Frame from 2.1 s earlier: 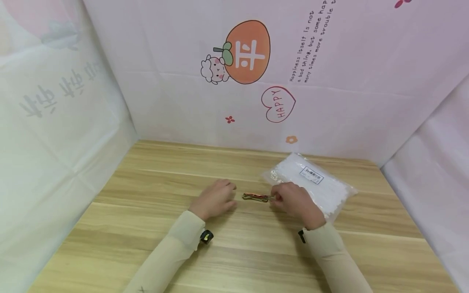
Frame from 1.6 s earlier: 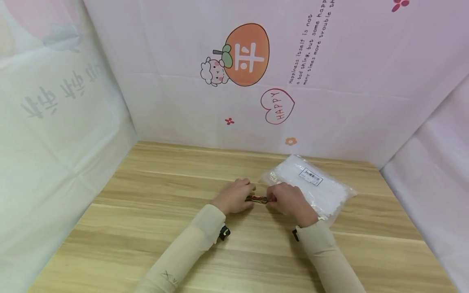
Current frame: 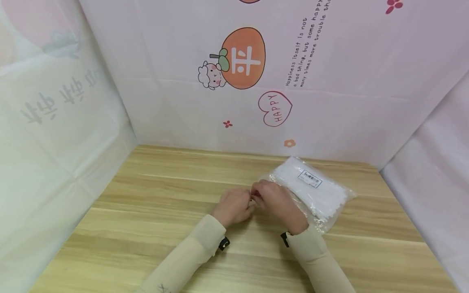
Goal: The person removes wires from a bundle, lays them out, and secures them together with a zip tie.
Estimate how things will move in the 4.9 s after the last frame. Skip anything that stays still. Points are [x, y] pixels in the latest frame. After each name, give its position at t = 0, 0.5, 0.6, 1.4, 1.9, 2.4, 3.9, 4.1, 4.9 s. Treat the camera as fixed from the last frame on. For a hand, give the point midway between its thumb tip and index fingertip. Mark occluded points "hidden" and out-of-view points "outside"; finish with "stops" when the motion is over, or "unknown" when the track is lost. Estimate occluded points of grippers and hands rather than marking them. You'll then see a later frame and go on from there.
bundle of colored wires: [252, 198] [249, 202] [247, 202] [242, 205] [233, 198] [228, 196] [224, 195] [221, 194] [219, 189]
brown wire: hidden hidden hidden [246, 202] [247, 195] [250, 192] [255, 191] [255, 190] [258, 188]
left hand: [254, 205] [248, 207] [247, 207] [243, 209] [236, 204] [230, 201] [228, 200] [225, 199] [229, 189]
right hand: [258, 198] [255, 200] [255, 200] [251, 204] [265, 195] [275, 192] [290, 189] [293, 189] [303, 187]

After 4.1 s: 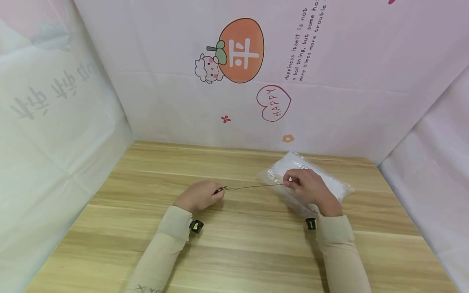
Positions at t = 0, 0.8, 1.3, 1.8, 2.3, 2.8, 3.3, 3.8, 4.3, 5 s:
bundle of colored wires: [219, 190] [217, 185] [209, 182] [202, 184] [192, 188] [195, 193] [195, 193] [191, 193] [185, 189] [207, 193]
brown wire: [253, 186] [257, 184] [255, 183] [251, 186] [253, 201] [246, 207] [245, 200] [241, 200] [239, 207] [241, 208]
left hand: [223, 195] [227, 185] [216, 189] [208, 189] [200, 192] [207, 199] [202, 201] [192, 197] [194, 195] [211, 197]
right hand: [291, 185] [302, 183] [304, 183] [305, 187] [304, 193] [296, 196] [295, 197] [290, 201] [288, 204] [274, 199]

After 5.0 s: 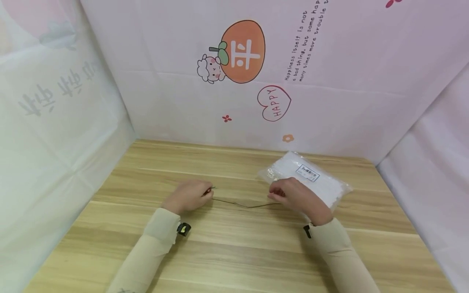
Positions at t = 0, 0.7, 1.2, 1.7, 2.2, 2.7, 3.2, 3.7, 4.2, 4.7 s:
bundle of colored wires: [208, 190] [233, 200] [233, 201] [229, 201] [220, 197] [214, 196] [208, 197] [203, 197] [196, 197] [192, 197]
left hand: [212, 195] [239, 204] [239, 205] [233, 205] [226, 202] [223, 202] [214, 203] [213, 196] [203, 203] [203, 199]
right hand: [274, 197] [245, 201] [252, 200] [252, 201] [270, 195] [277, 194] [284, 193] [285, 193] [292, 192] [294, 194]

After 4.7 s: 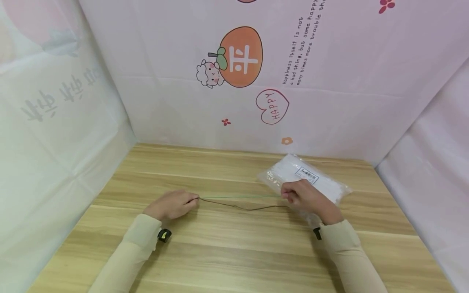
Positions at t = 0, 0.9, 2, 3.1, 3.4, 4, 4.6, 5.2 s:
bundle of colored wires: [192, 200] [191, 199] [179, 198] [209, 202] [218, 203] [230, 205] stops
green wire: [240, 197] [241, 197] [240, 196] [235, 207] stops
left hand: [203, 202] [200, 204] [190, 203] [215, 206] [224, 207] [238, 209] [245, 209] [237, 211]
right hand: [293, 195] [298, 197] [304, 199] [270, 198] [257, 201] [241, 205] [246, 206] [249, 206]

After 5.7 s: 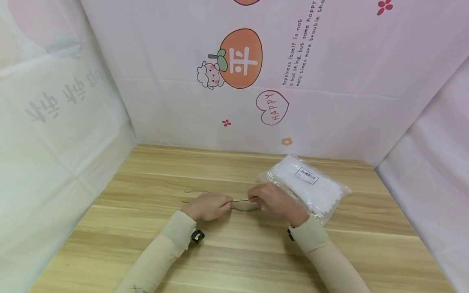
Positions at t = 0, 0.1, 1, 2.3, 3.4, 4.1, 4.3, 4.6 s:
bundle of colored wires: [226, 203] [223, 202] [220, 200] [199, 198] [182, 198] [178, 196] [177, 198] [188, 200]
black wire: [240, 200] [240, 199] [242, 195] [238, 197] [231, 200] stops
left hand: [234, 209] [231, 208] [228, 204] [209, 202] [190, 203] [185, 202] [186, 202] [196, 204]
right hand: [257, 202] [259, 201] [264, 197] [279, 199] [285, 200] [283, 202] [280, 202] [275, 203]

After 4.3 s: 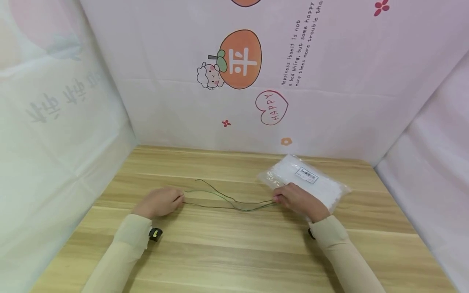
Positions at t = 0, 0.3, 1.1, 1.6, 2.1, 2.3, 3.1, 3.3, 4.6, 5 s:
bundle of colored wires: [178, 199] [189, 200] [217, 202] [228, 203] [229, 203] [231, 204] [231, 204] [228, 202] hidden hidden
black wire: [233, 199] [231, 199] [209, 186] stops
left hand: [186, 202] [196, 204] [223, 206] [236, 209] [238, 207] [239, 208] [243, 207] [238, 208] [221, 201] [211, 205]
right hand: [281, 202] [275, 202] [255, 202] [240, 205] [239, 203] [244, 203] [244, 203] [247, 202] [274, 195] [283, 193]

